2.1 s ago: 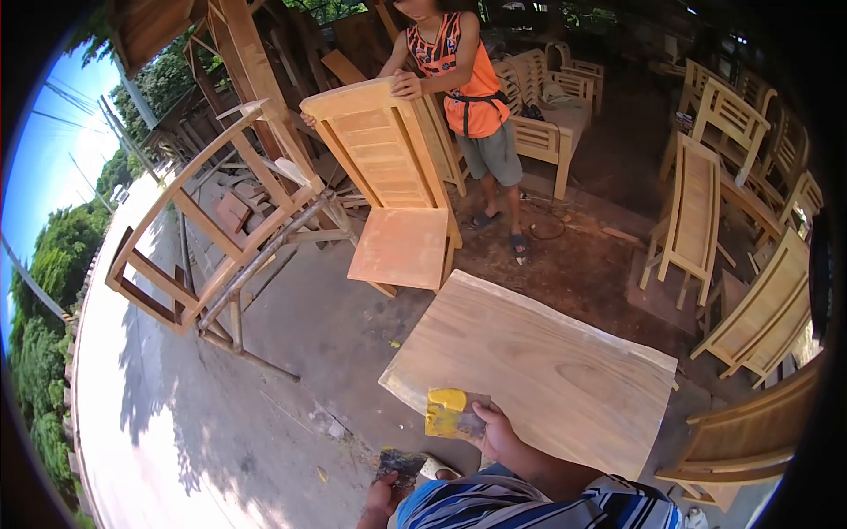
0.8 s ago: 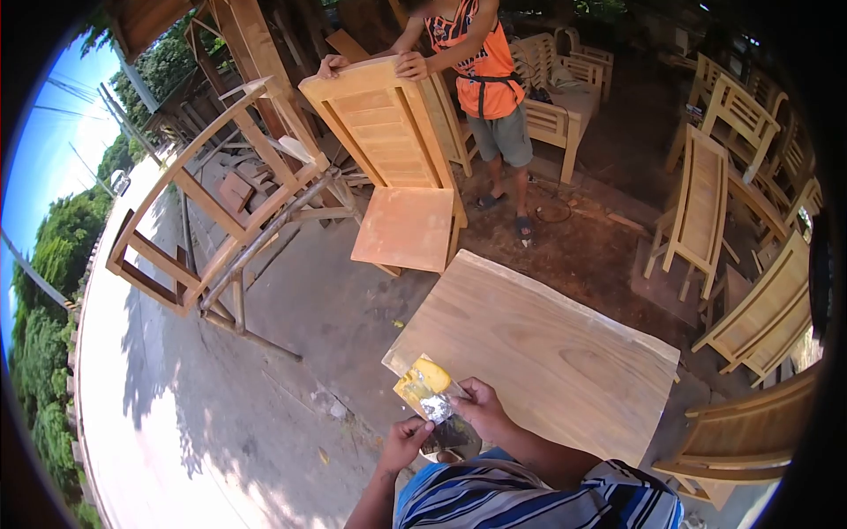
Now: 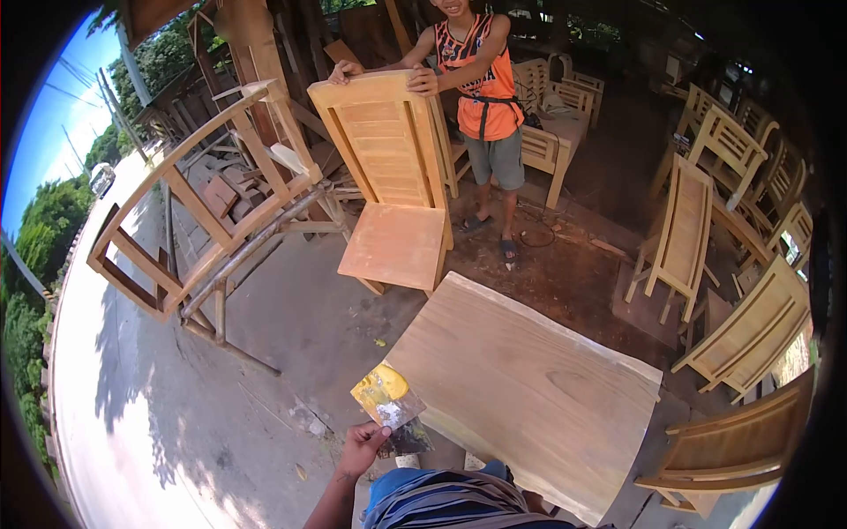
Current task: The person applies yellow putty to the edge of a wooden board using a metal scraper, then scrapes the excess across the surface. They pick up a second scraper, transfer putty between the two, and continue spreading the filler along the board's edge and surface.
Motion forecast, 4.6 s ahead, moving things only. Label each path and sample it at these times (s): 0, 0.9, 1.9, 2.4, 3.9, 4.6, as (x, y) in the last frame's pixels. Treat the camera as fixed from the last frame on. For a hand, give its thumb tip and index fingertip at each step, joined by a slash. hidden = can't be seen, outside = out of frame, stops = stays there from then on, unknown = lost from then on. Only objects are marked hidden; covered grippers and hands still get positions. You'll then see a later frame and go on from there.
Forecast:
metal scraper with yellow putty: (386, 395) (408, 378) (371, 371) (380, 380) (424, 367) (436, 401)
dark stained metal scraper: (404, 435) (409, 420) (386, 414) (398, 424) (422, 413) (415, 445)
left hand: (389, 428)/(389, 440) (398, 409)/(389, 418) (367, 406)/(361, 419) (383, 421)/(375, 437) (411, 403)/(413, 404) (408, 431)/(408, 433)
right hand: (520, 491)/(523, 488) (466, 520)/(471, 514) outside unknown

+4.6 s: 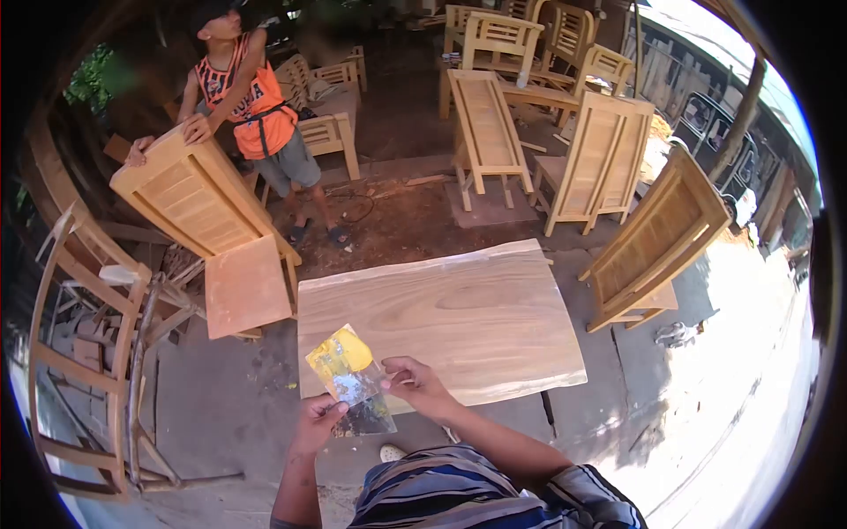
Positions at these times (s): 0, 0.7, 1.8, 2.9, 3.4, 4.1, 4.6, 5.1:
metal scraper with yellow putty: (345, 365) (389, 364) (366, 360) (382, 340) (309, 374) (318, 376) (304, 378) (300, 385)
dark stained metal scraper: (363, 414) (364, 415) (292, 415) (289, 360) (242, 363) (251, 353) (267, 351) (284, 348)
left hand: (346, 407)/(349, 409) (352, 416)/(355, 406) (284, 420)/(262, 405) (281, 373)/(280, 366) (237, 386)/(232, 369) (241, 372)/(244, 354) (256, 366)/(258, 350) (274, 357)/(276, 344)
right hand: (382, 385)/(383, 365) (409, 383)/(412, 386) (386, 366)/(388, 353) (403, 324)/(391, 324) (332, 362)/(322, 359) (342, 367)/(331, 363) (329, 366)/(316, 363) (318, 374)/(307, 370)

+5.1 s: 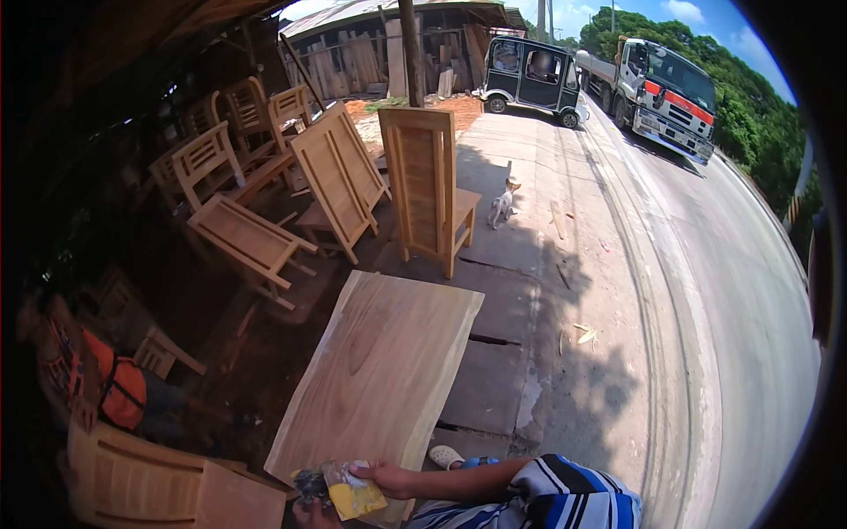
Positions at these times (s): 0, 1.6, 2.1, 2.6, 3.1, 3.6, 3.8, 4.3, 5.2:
metal scraper with yellow putty: (352, 489) (316, 481) outside (314, 486) (343, 458) (364, 452) (368, 457) (366, 463) (338, 498)
dark stained metal scraper: (314, 488) (302, 489) outside (287, 474) (319, 440) (341, 432) (344, 438) (342, 443) (312, 477)
left hand: (317, 499)/(307, 493) outside/(341, 527) outside outside (144, 461)/(40, 354) (172, 468)/(63, 359) (174, 493)/(53, 394) (163, 486)/(129, 443) (309, 517)/(312, 497)
right hand: (349, 469)/(342, 477) (326, 480)/(319, 479) (285, 516)/(285, 527) (309, 464)/(305, 477) (344, 437)/(334, 445) (369, 431)/(357, 437) (372, 436)/(359, 442) (372, 440)/(358, 448) (335, 475)/(328, 484)

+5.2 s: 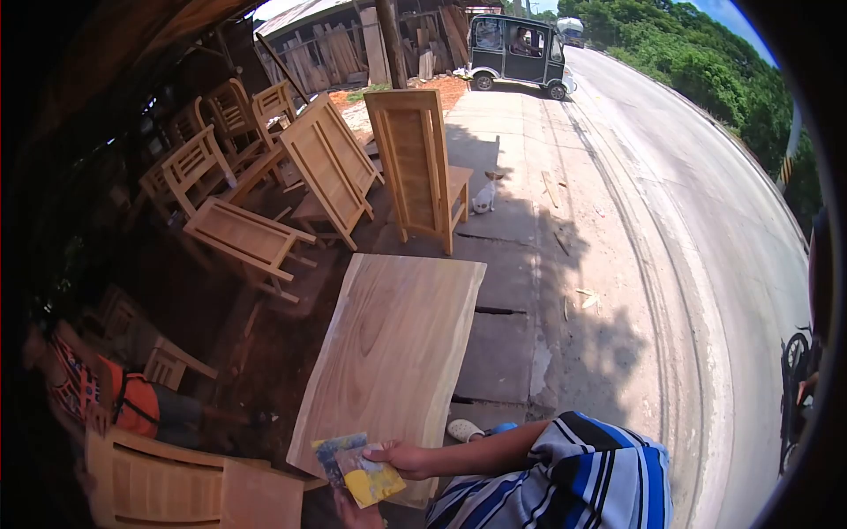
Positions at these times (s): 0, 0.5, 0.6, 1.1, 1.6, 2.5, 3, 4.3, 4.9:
dark stained metal scraper: (340, 456) (342, 454) (342, 455) (329, 473) (331, 483) stops
left hand: (343, 498)/(343, 477) (338, 482)/(343, 465) (337, 482)/(343, 465) (327, 485)/(333, 471) (330, 496)/(334, 489) stops

